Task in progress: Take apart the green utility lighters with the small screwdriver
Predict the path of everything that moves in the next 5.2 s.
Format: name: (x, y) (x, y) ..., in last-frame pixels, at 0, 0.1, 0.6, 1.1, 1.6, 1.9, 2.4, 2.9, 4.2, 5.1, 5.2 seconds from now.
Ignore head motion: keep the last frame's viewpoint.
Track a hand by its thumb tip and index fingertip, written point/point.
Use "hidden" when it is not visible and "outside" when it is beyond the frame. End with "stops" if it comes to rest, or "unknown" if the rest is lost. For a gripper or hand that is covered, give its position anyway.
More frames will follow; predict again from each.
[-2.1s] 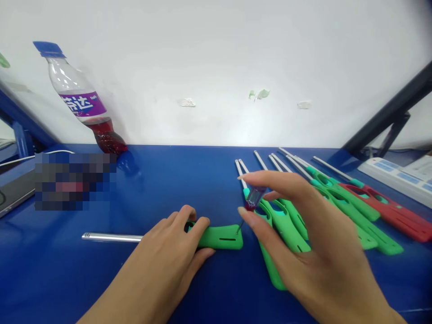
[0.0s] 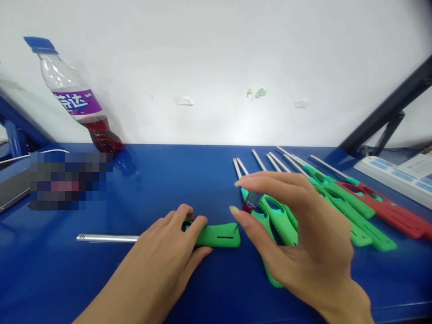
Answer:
small purple-handled screwdriver: (248, 206) (248, 206) (248, 213) (244, 211) (243, 205) (244, 210) (250, 219) (244, 230) (245, 231) (239, 233) (240, 233)
green utility lighter: (256, 214) (256, 214) (256, 214) (256, 214) (256, 214) (256, 214) (256, 214) (256, 214) (250, 205) (248, 200) (248, 200)
right hand: (245, 203)/(239, 186) (247, 202)/(239, 188) (248, 204)/(244, 199) (244, 203)/(237, 192) (246, 205)/(233, 186) (241, 211)/(226, 191) (230, 225)/(233, 217) (239, 227)/(245, 244) (239, 225)/(240, 236) (242, 223)/(245, 236) (243, 223)/(245, 236)

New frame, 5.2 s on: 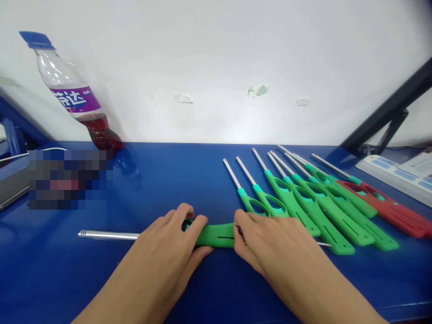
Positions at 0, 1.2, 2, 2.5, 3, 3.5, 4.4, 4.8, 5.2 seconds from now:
right hand: (243, 223)/(246, 235) (238, 225)/(236, 232) (234, 224)/(233, 225) (238, 223)/(234, 228) (235, 225)/(235, 230) (233, 222)/(237, 229) (248, 238)/(232, 234) (232, 222)/(233, 233) (239, 226)/(230, 231)

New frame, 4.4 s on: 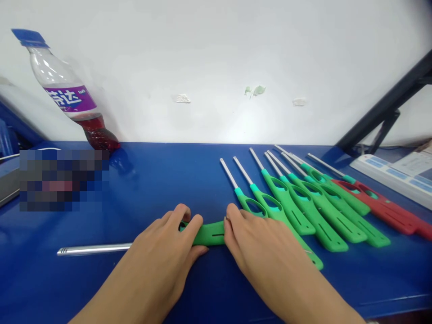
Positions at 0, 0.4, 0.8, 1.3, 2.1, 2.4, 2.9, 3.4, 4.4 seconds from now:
small purple-handled screwdriver: hidden hidden hidden hidden (253, 202) (260, 203) (248, 207) (255, 213) (254, 221)
left hand: (192, 243)/(200, 233) (193, 241)/(201, 231) (192, 241)/(201, 232) (193, 240)/(200, 233) (195, 239)/(200, 234) (195, 237)/(201, 234) (195, 240)/(201, 233) (185, 242)/(223, 222) (169, 245)/(228, 218)
right hand: (245, 237)/(229, 233) (229, 221)/(230, 232) (236, 226)/(227, 230) (226, 215)/(231, 231) (228, 207)/(233, 197) (231, 207)/(243, 199) (229, 202)/(228, 207) (250, 197)/(256, 206) (256, 194)/(263, 213)

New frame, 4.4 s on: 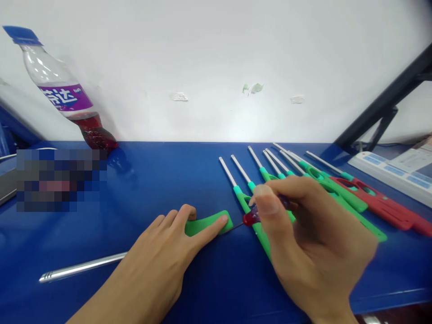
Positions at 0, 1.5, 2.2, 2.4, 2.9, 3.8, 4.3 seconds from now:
small purple-handled screwdriver: (250, 218) (253, 209) (250, 208) (253, 200) (250, 201) stops
left hand: (167, 243)/(226, 216) (171, 246)/(221, 214) (174, 244)/(224, 214) (174, 243)/(225, 214) (173, 244)/(224, 214) (175, 242)/(224, 215) (177, 243)/(224, 215)
right hand: (252, 191)/(260, 210) (258, 185)/(256, 200) (253, 187)/(253, 200) (244, 190)/(244, 188) (244, 187)/(244, 183) (240, 189)/(242, 188) (236, 194)/(232, 180)

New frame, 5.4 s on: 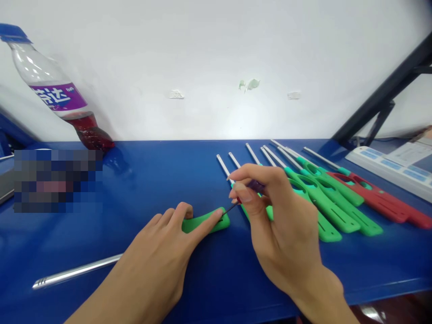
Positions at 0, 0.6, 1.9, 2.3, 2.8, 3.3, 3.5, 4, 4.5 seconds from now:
right hand: (240, 187)/(230, 182) (238, 186)/(230, 185) (231, 188)/(227, 174) (232, 186)/(228, 166) (237, 184)/(232, 171) (236, 185)/(232, 183) (237, 187)/(234, 185) (237, 186)/(234, 185) (240, 186)/(229, 179)

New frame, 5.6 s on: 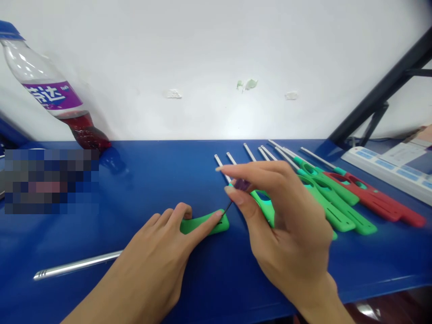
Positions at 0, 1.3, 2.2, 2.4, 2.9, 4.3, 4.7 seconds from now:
right hand: (241, 188)/(222, 171) (236, 187)/(226, 168) (237, 194)/(213, 170) (233, 191)/(217, 175) (242, 191)/(215, 164) (234, 202)/(209, 159) (234, 194)/(208, 174)

